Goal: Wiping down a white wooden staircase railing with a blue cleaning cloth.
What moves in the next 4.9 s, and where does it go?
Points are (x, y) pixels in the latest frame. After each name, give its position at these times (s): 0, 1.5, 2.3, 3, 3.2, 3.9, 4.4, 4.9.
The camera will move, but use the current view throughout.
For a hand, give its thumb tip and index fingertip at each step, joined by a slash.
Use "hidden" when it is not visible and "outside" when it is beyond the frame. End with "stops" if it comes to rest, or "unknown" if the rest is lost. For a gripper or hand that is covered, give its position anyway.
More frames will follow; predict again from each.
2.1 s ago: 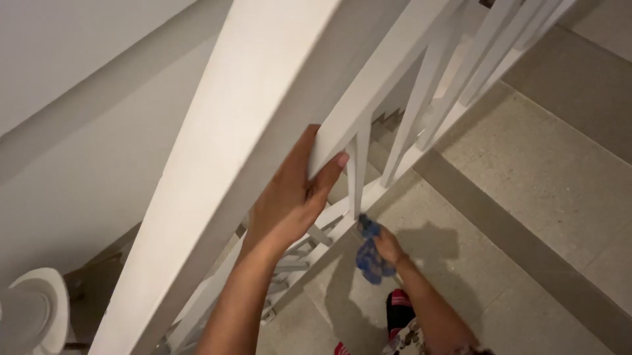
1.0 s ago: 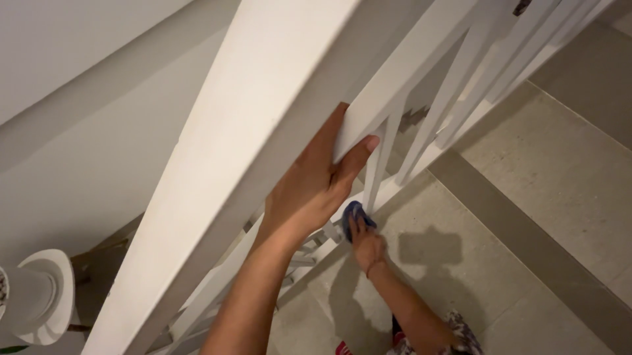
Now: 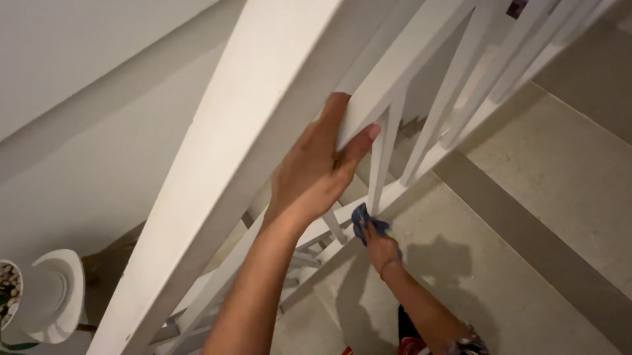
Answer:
blue cleaning cloth: (363, 222) (393, 135) (374, 211) (418, 185) (532, 26) (283, 216) (333, 148) (341, 131)
left hand: (376, 129)/(350, 114) (370, 147)/(351, 117) (371, 134)/(351, 106) (354, 153)/(332, 129) (355, 157)/(332, 133) (283, 245)/(252, 205) (267, 269)/(231, 235) (235, 300)/(205, 269)
right hand: (376, 241)/(366, 222) (373, 133)/(402, 107) (370, 221)/(373, 199) (415, 205)/(424, 190) (434, 122)/(514, 38) (269, 255)/(248, 211) (295, 183)/(285, 127) (314, 174)/(299, 117)

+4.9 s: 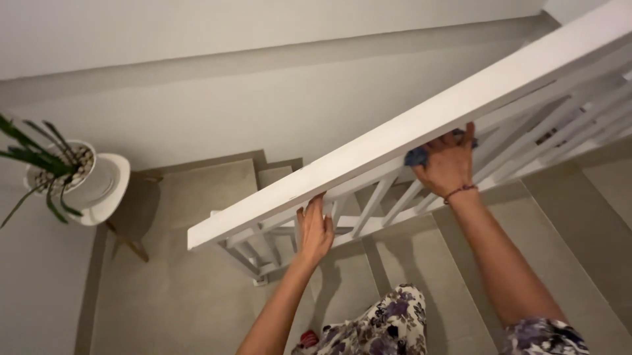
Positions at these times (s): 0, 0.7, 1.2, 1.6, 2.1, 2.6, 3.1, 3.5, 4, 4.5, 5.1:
blue cleaning cloth: (434, 150) (343, 196) (290, 228) (287, 228) (285, 228) (429, 154) (386, 178) (578, 80) outside (601, 70) (366, 184)
left hand: (326, 217)/(320, 192) (251, 211)/(239, 193) (261, 196)/(255, 182) (259, 196)/(259, 189) (260, 196)/(261, 192) (260, 194)/(260, 198) (340, 165)/(333, 146) (368, 164)/(349, 138) (367, 167)/(348, 139) (369, 163)/(349, 136) (331, 168)/(316, 138)
right hand: (410, 165)/(415, 135) (334, 205)/(337, 192) (273, 243)/(267, 211) (274, 234)/(269, 213) (269, 237)/(267, 210) (404, 163)/(413, 134) (369, 184)/(376, 161) (532, 93)/(558, 61) (610, 64)/outside (554, 86)/(578, 62) (344, 203)/(347, 174)

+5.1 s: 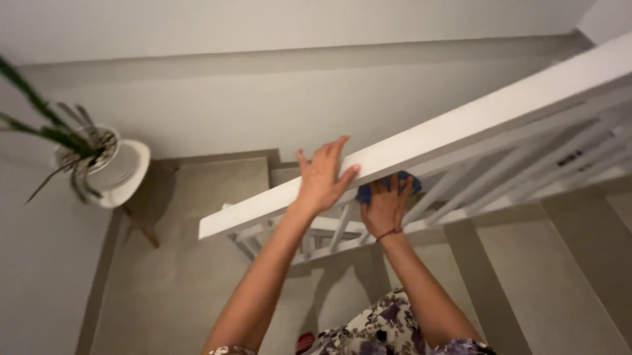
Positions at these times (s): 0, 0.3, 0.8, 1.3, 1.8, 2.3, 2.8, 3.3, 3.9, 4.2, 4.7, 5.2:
blue cleaning cloth: (387, 185) (322, 212) (284, 221) (296, 236) (311, 241) (315, 256) (452, 172) (316, 185) (201, 245) (207, 237) (328, 186) (258, 207)
left hand: (357, 167)/(345, 137) (278, 196)/(267, 179) (255, 219)/(251, 201) (258, 217)/(256, 201) (289, 248)/(295, 236) (298, 241)/(299, 237) (336, 274)/(321, 245) (285, 275)/(276, 257) (255, 317)/(248, 303) (247, 313)/(242, 300) (255, 224)/(248, 209) (233, 218)/(223, 205)
right hand: (364, 203)/(369, 175) (306, 227)/(309, 201) (277, 230)/(271, 216) (314, 222)/(303, 218) (343, 222)/(317, 221) (341, 256)/(318, 248) (465, 170)/(456, 143) (316, 192)/(316, 171) (202, 250)/(189, 238) (216, 237)/(193, 236) (347, 183)/(307, 185) (247, 225)/(235, 214)

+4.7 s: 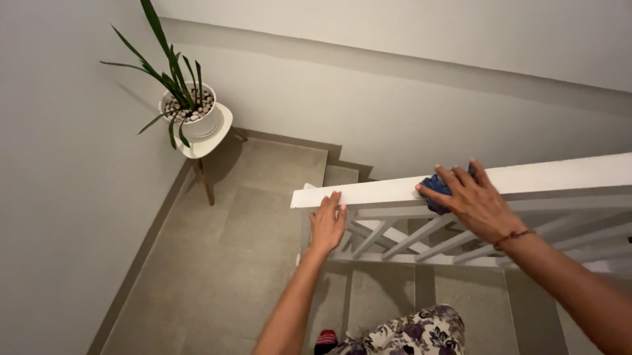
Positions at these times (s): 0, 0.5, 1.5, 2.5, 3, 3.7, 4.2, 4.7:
blue cleaning cloth: (437, 190) (348, 193) (431, 203) (349, 214) (489, 200) (514, 189) (332, 209) (347, 207)
left hand: (344, 208)/(338, 192) (326, 196)/(317, 182) (345, 199)/(348, 187) (329, 176)/(319, 166) (364, 189)/(350, 183) (347, 183)/(335, 180) (293, 196)/(296, 198) (328, 164)/(317, 160)
right hand: (458, 192)/(416, 184) (334, 207)/(326, 193) (409, 203)/(379, 188) (322, 219)/(315, 205) (477, 196)/(481, 173) (502, 156)/(513, 165) (319, 189)/(324, 187) (344, 196)/(344, 192)

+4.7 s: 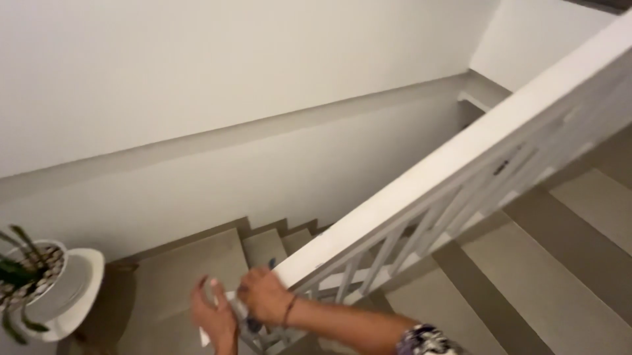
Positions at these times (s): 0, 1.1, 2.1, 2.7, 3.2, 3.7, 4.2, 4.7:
blue cleaning cloth: (257, 312) hidden (279, 317) (272, 332) (271, 331) (274, 342) (300, 319) (245, 325)
left hand: (212, 280)/(201, 279) (290, 239)/(284, 249) (282, 237)/(273, 228) (279, 237)/(272, 229) (279, 239)/(273, 230) (279, 240)/(274, 232) (280, 297)/(254, 287) (253, 316)/(245, 325)

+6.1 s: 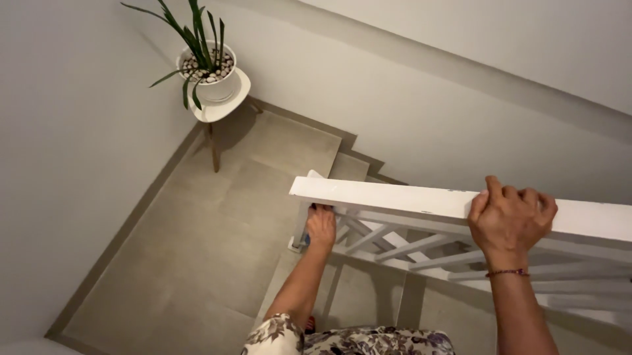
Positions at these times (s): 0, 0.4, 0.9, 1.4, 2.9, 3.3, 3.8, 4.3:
blue cleaning cloth: (309, 232) (342, 223) (314, 212) (322, 212) (325, 226) (386, 234) (357, 224) (358, 225)
left hand: (328, 213)/(325, 205) (345, 220)/(346, 202) (328, 214)/(327, 210) (327, 221)/(325, 209) (339, 233)/(337, 205) (380, 246)/(392, 232) (370, 230)/(370, 212) (374, 237)/(380, 208)

